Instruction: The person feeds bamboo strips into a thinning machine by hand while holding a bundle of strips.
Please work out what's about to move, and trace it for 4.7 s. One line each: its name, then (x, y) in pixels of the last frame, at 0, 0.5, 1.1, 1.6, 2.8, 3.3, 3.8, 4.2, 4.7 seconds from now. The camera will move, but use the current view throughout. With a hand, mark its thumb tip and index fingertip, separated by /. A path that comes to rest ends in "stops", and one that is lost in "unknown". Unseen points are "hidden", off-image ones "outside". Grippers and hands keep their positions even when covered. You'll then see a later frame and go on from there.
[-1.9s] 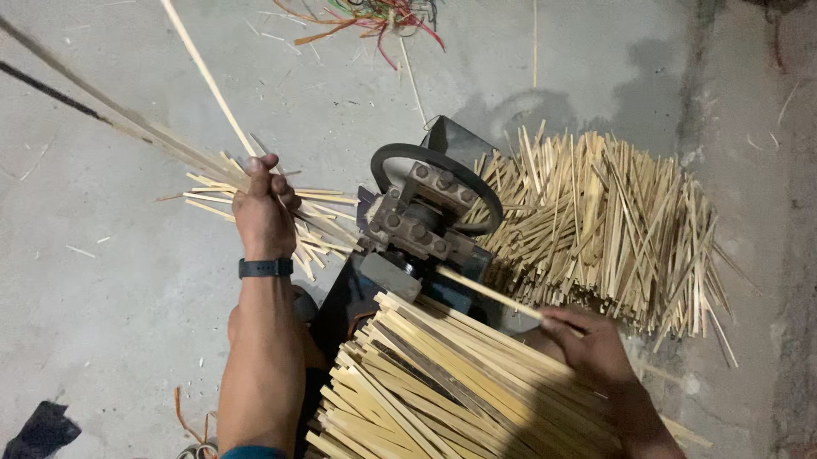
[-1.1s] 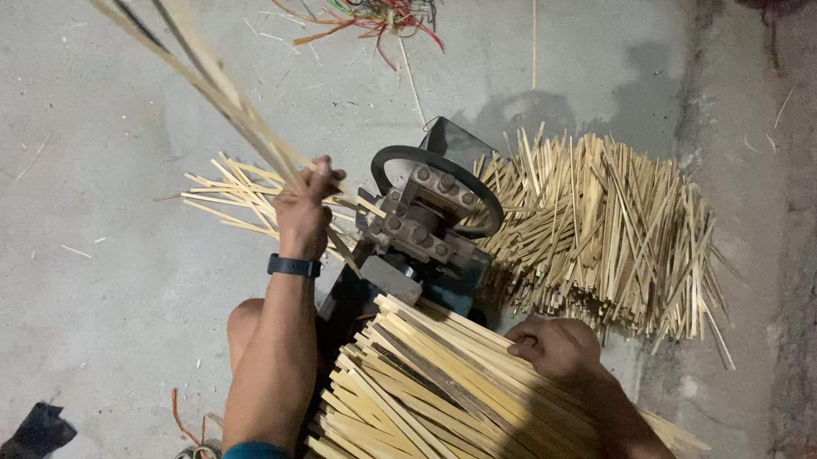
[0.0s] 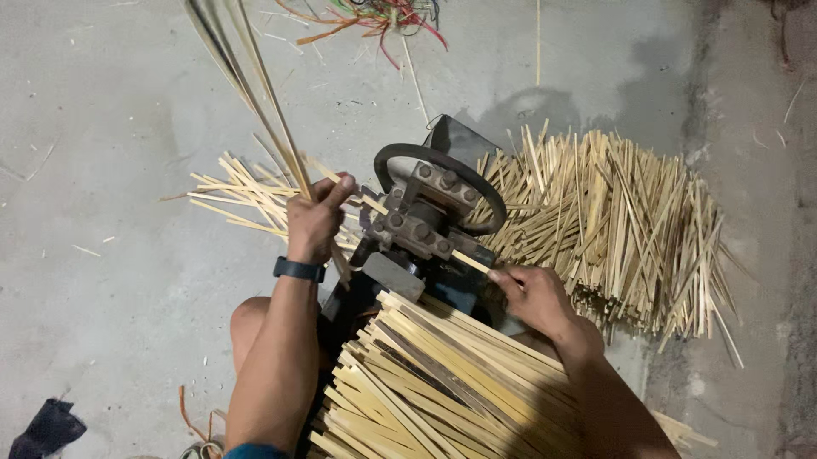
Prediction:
bundle of thin bamboo strips: (271, 121) (322, 145) (284, 101) (302, 127) (292, 124) (563, 177) (305, 109) (312, 125) (236, 112)
bamboo strip: hidden hidden (606, 316) (374, 202) hidden hidden hidden hidden hidden
bamboo strip: hidden hidden hidden hidden hidden hidden (606, 311) (460, 253) (348, 185)
left hand: (351, 181)/(352, 188) (325, 158)/(352, 146) (328, 151)/(326, 162) (354, 169)/(360, 179) (354, 177)/(354, 184) (424, 199)/(441, 175) (346, 145)/(344, 147) (362, 181)/(358, 185) (304, 148)/(318, 152)
right hand: (495, 277)/(496, 284) (509, 281)/(520, 247) (562, 303)/(565, 304) (509, 295)/(511, 303) (488, 276)/(494, 277) (508, 270)/(521, 238) (559, 295)/(562, 298) (510, 278)/(507, 277) (530, 334)/(529, 331)

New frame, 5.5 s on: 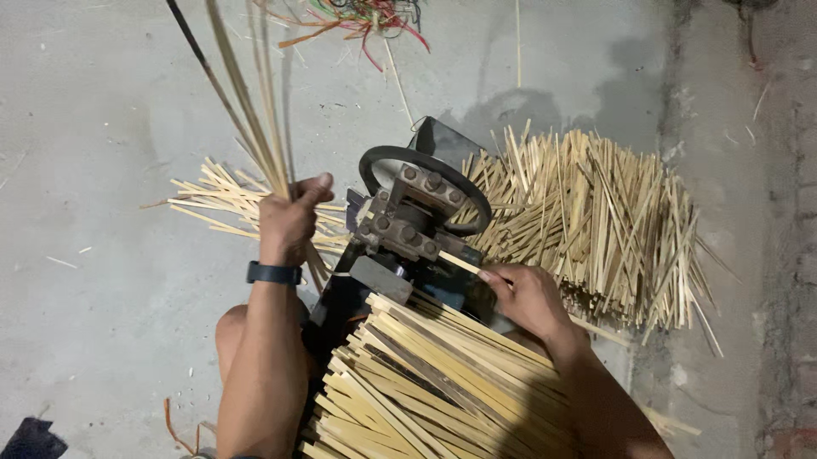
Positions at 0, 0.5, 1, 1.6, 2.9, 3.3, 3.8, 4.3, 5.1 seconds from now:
bundle of thin bamboo strips: (262, 134) (196, 129) (182, 133) (259, 125) (263, 124) (300, 128) (120, 173) (144, 134) (167, 132)
bamboo strip: (530, 296) (283, 163) hidden hidden hidden hidden hidden hidden hidden
bamboo strip: hidden hidden (532, 328) (456, 262) hidden hidden hidden hidden hidden
bamboo strip: hidden hidden hidden hidden (585, 308) (451, 254) (283, 187) hidden hidden
bamboo strip: hidden hidden hidden hidden hidden hidden (533, 333) (566, 307) (179, 82)
left hand: (327, 178)/(324, 190) (286, 157)/(292, 162) (256, 153)/(280, 165) (335, 183)/(336, 196) (324, 169)/(318, 183) (352, 182)/(351, 188) (177, 156)/(182, 147) (252, 160)/(249, 186) (253, 151)/(263, 141)
right hand: (488, 278)/(485, 278) (504, 345)/(508, 339) (530, 331)/(523, 330) (486, 281)/(479, 273) (527, 287)/(528, 289) (509, 285)/(505, 280) (528, 328)/(526, 332) (523, 296)/(521, 285) (509, 345)/(504, 336)

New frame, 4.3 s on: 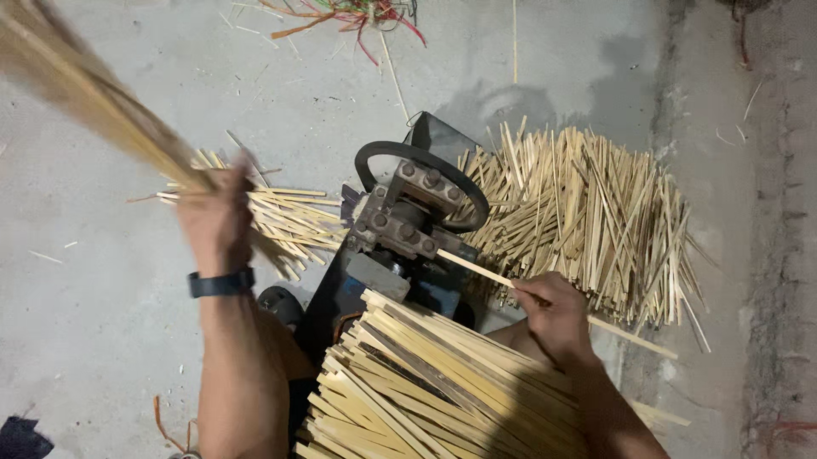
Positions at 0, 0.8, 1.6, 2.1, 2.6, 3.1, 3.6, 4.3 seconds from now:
bundle of thin bamboo strips: (128, 128) (152, 125) (262, 124) (197, 99) (517, 261) (234, 120) (269, 118) (184, 123)
bamboo strip: (557, 303) (165, 74) hidden hidden hidden hidden hidden hidden
bamboo strip: hidden hidden (532, 291) (311, 180) hidden hidden hidden hidden
bamboo strip: hidden hidden hidden hidden hidden (565, 300) (336, 189) hidden
left hand: (241, 155)/(238, 182) (243, 146)/(253, 136) (313, 173)/(301, 201) (273, 141)/(277, 139) (426, 245)/(445, 238) (291, 154)/(295, 173) (328, 162)/(339, 168) (263, 147)/(280, 164)
right hand: (515, 292)/(513, 282) (501, 342)/(495, 332) (492, 273)/(487, 270) (497, 283)/(498, 286) (490, 278)/(497, 269) (530, 297)/(529, 291) (499, 348)/(498, 346) (555, 320)/(542, 317)

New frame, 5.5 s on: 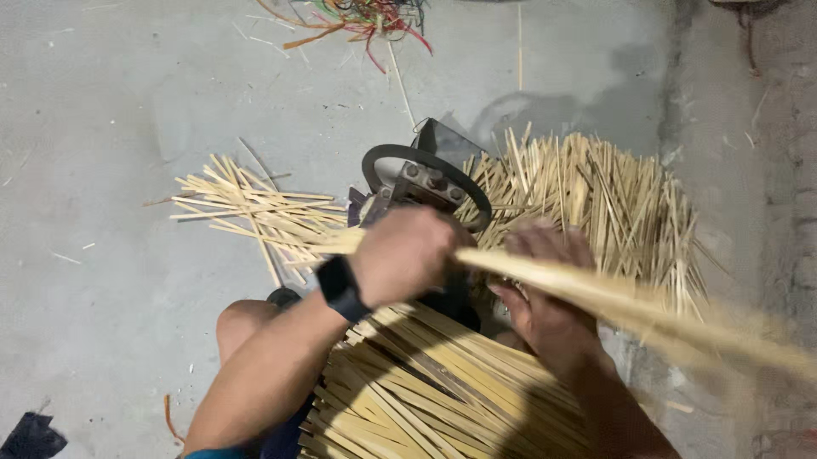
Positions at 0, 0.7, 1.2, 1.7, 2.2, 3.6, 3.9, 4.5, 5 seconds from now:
bundle of thin bamboo strips: (562, 283) (256, 127) (296, 126) (142, 142) (232, 122) (265, 90) (255, 118) (279, 116) (191, 120)
bamboo strip: hidden (593, 309) (457, 262) hidden hidden hidden hidden hidden hidden
bamboo strip: hidden hidden hidden hidden hidden (590, 309) (569, 307) (334, 189) hidden
left hand: (453, 260)/(464, 258) (308, 163)/(315, 177) (350, 181)/(352, 191) (218, 142)/(240, 148) (301, 167)/(300, 182) (304, 130)/(311, 129) (315, 168)/(315, 182) (328, 164)/(338, 172) (268, 151)/(270, 173)
right hand: (500, 280)/(519, 247) (572, 306)/(572, 303) (525, 298)/(524, 292) (511, 357)/(515, 355) (538, 305)/(533, 297) (566, 300)/(565, 294) (521, 293)/(520, 288) (504, 345)/(506, 338) (558, 312)/(565, 335)

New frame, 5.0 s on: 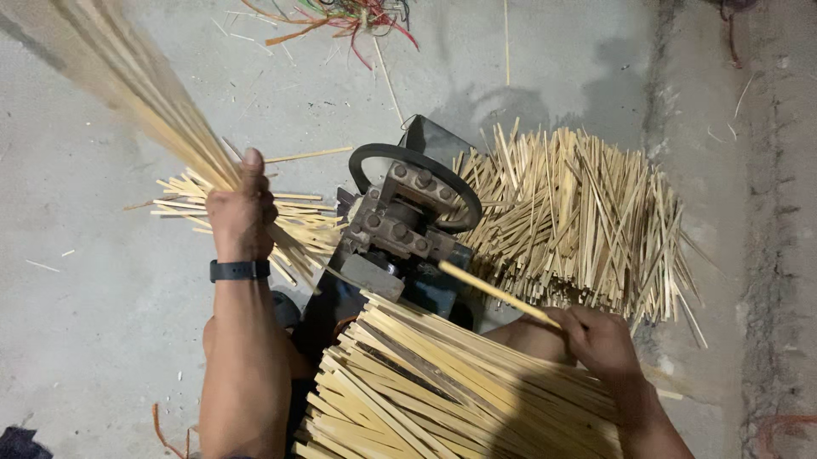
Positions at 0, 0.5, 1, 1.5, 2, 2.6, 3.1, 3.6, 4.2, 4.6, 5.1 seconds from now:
bundle of thin bamboo strips: (172, 121) (265, 114) (303, 91) (474, 100) (242, 123) (284, 126) (139, 137) (223, 123) (236, 121) (178, 123) (181, 124)
bamboo strip: (562, 326) (444, 259) hidden hidden hidden hidden hidden hidden hidden hidden hidden
bamboo strip: hidden hidden hidden (563, 300) (580, 313) (356, 221) hidden hidden hidden hidden hidden
bamboo strip: hidden hidden hidden hidden hidden hidden (529, 342) (559, 309) (293, 175) hidden hidden
left hand: (255, 152)/(257, 174) (336, 181)/(331, 192) (316, 160)/(329, 142) (341, 196)/(346, 163) (298, 171)/(302, 192) (335, 182)/(337, 191) (245, 174)/(232, 160) (291, 173)/(291, 183) (303, 165)/(311, 173) (244, 155)/(269, 163) (258, 159)/(280, 169)
right hand: (555, 310)/(561, 332) (498, 268)/(508, 302) (490, 295)/(499, 267) (523, 289)/(523, 288) (529, 299)/(532, 298) (490, 293)/(486, 286) (516, 338)/(515, 342) (523, 307)/(528, 294) (488, 347)/(486, 336) (496, 356)/(498, 349) (493, 355)/(493, 346)

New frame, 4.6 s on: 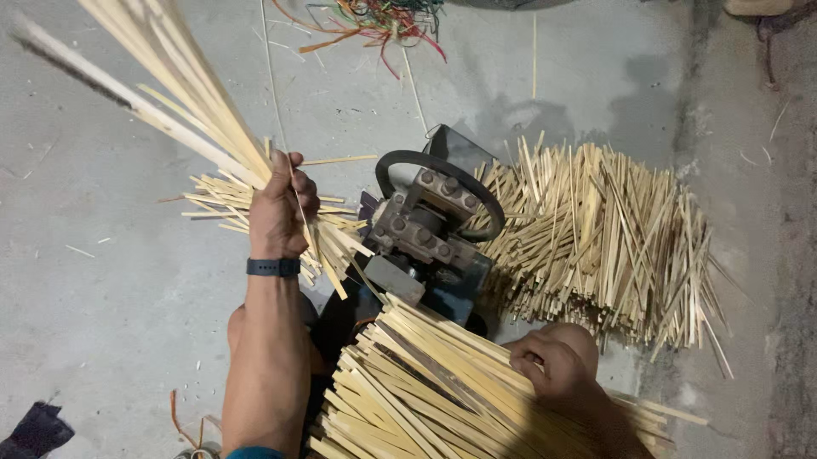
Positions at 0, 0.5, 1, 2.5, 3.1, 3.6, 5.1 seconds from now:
bundle of thin bamboo strips: (217, 121) (220, 122) (218, 125) (343, 124) (288, 114) (300, 126) (258, 126)
bamboo strip: hidden hidden hidden hidden (608, 323) (470, 268) hidden
left hand: (276, 153)/(298, 162) (289, 158)/(308, 168) (268, 163)/(274, 174) (354, 187)/(366, 171) (328, 173)/(330, 182) (345, 171)/(342, 197) (331, 165)/(332, 176)
right hand: (509, 363)/(511, 356) (506, 362)/(506, 353) (539, 355)/(531, 349) (515, 308)/(520, 285) (554, 305)/(554, 302) (512, 294)/(508, 290) (511, 317)/(512, 309)

